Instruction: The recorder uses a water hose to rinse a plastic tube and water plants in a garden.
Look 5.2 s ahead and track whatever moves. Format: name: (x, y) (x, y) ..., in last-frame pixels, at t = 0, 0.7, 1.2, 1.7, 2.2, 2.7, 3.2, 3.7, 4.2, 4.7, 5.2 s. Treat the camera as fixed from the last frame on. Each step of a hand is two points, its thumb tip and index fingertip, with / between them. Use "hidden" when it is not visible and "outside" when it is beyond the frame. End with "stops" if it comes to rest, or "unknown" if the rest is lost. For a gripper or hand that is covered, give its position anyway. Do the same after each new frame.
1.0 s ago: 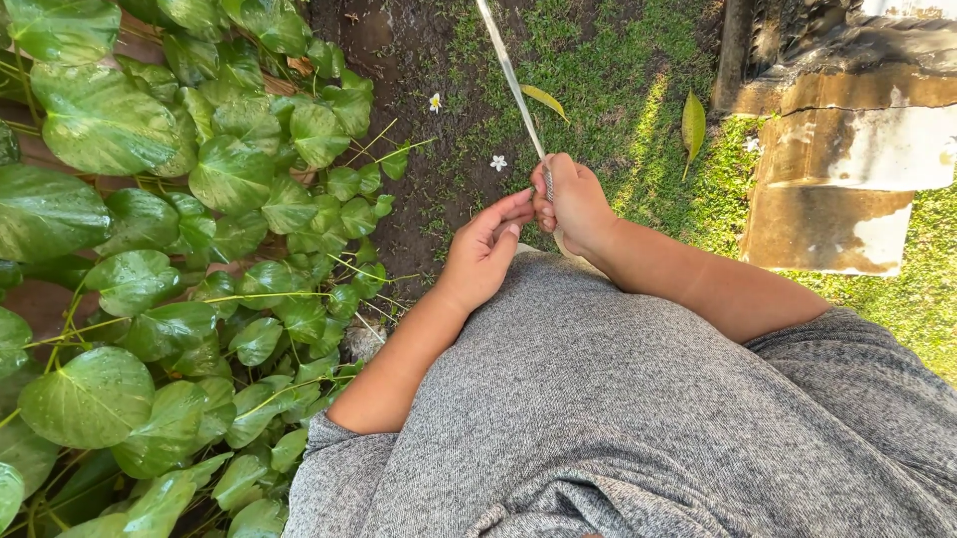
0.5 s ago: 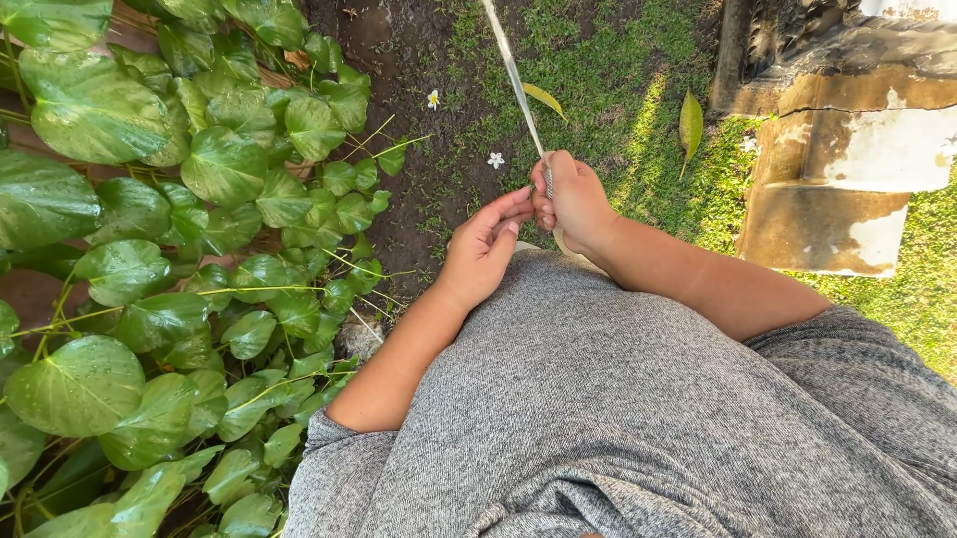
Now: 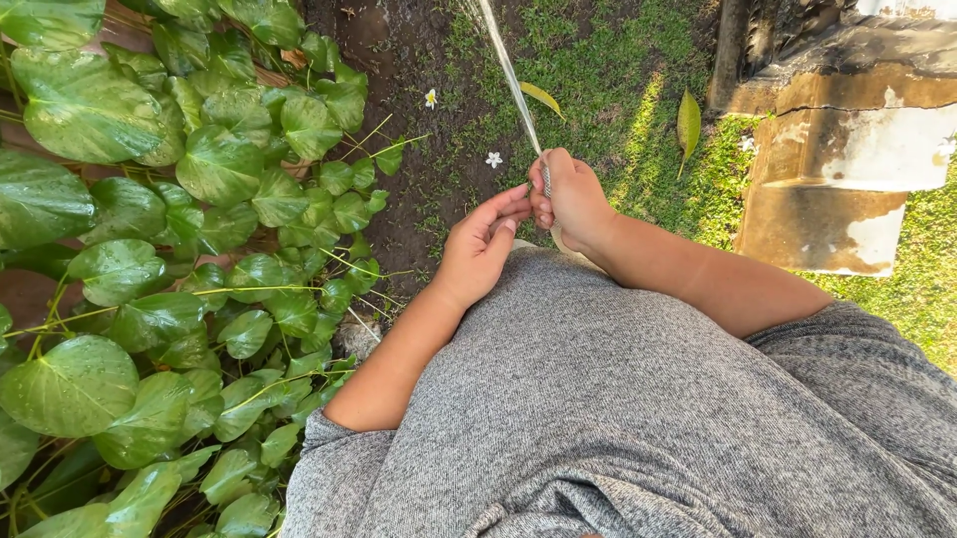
translucent braided garden hose: (550, 205) (548, 202) (547, 203) (550, 202) (567, 204) (602, 209) (608, 213) (548, 185) (492, 168) (469, 169) (492, 177)
left hand: (513, 223)/(523, 188) (512, 220)/(523, 185) (510, 222)/(521, 185) (512, 220)/(522, 186) (525, 221)/(539, 187) (560, 221)/(575, 189) (567, 229)/(583, 196) (511, 200)/(527, 168) (451, 177)/(467, 146) (427, 170)/(450, 140) (452, 180)/(472, 153)
right hand: (546, 158)/(539, 183) (544, 156)/(536, 180) (543, 157)/(536, 181) (546, 155)/(538, 181) (567, 154)/(557, 180) (609, 158)/(597, 185) (614, 165)/(604, 189) (554, 136)/(542, 159) (499, 123)/(487, 142) (483, 122)/(466, 142) (498, 133)/(486, 154)

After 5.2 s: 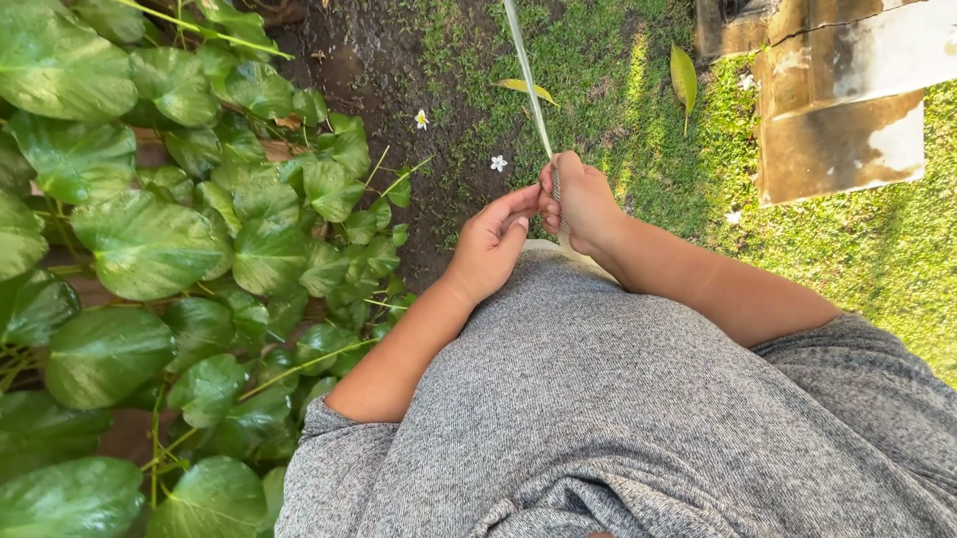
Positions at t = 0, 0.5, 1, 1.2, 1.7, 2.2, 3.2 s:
translucent braided garden hose: (559, 206) (585, 212) (599, 209) (601, 208) (597, 205) (599, 205) (583, 202)
left hand: (523, 221)/(536, 189) (551, 230)/(559, 188) (567, 224)/(577, 184) (566, 224)/(578, 182) (561, 222)/(571, 181) (562, 222)/(575, 180) (547, 219)/(556, 178)
right hand: (555, 162)/(549, 186) (578, 167)/(573, 190) (596, 165)/(590, 188) (597, 163)/(591, 186) (595, 160)/(588, 184) (598, 159)/(591, 182) (579, 153)/(573, 177)

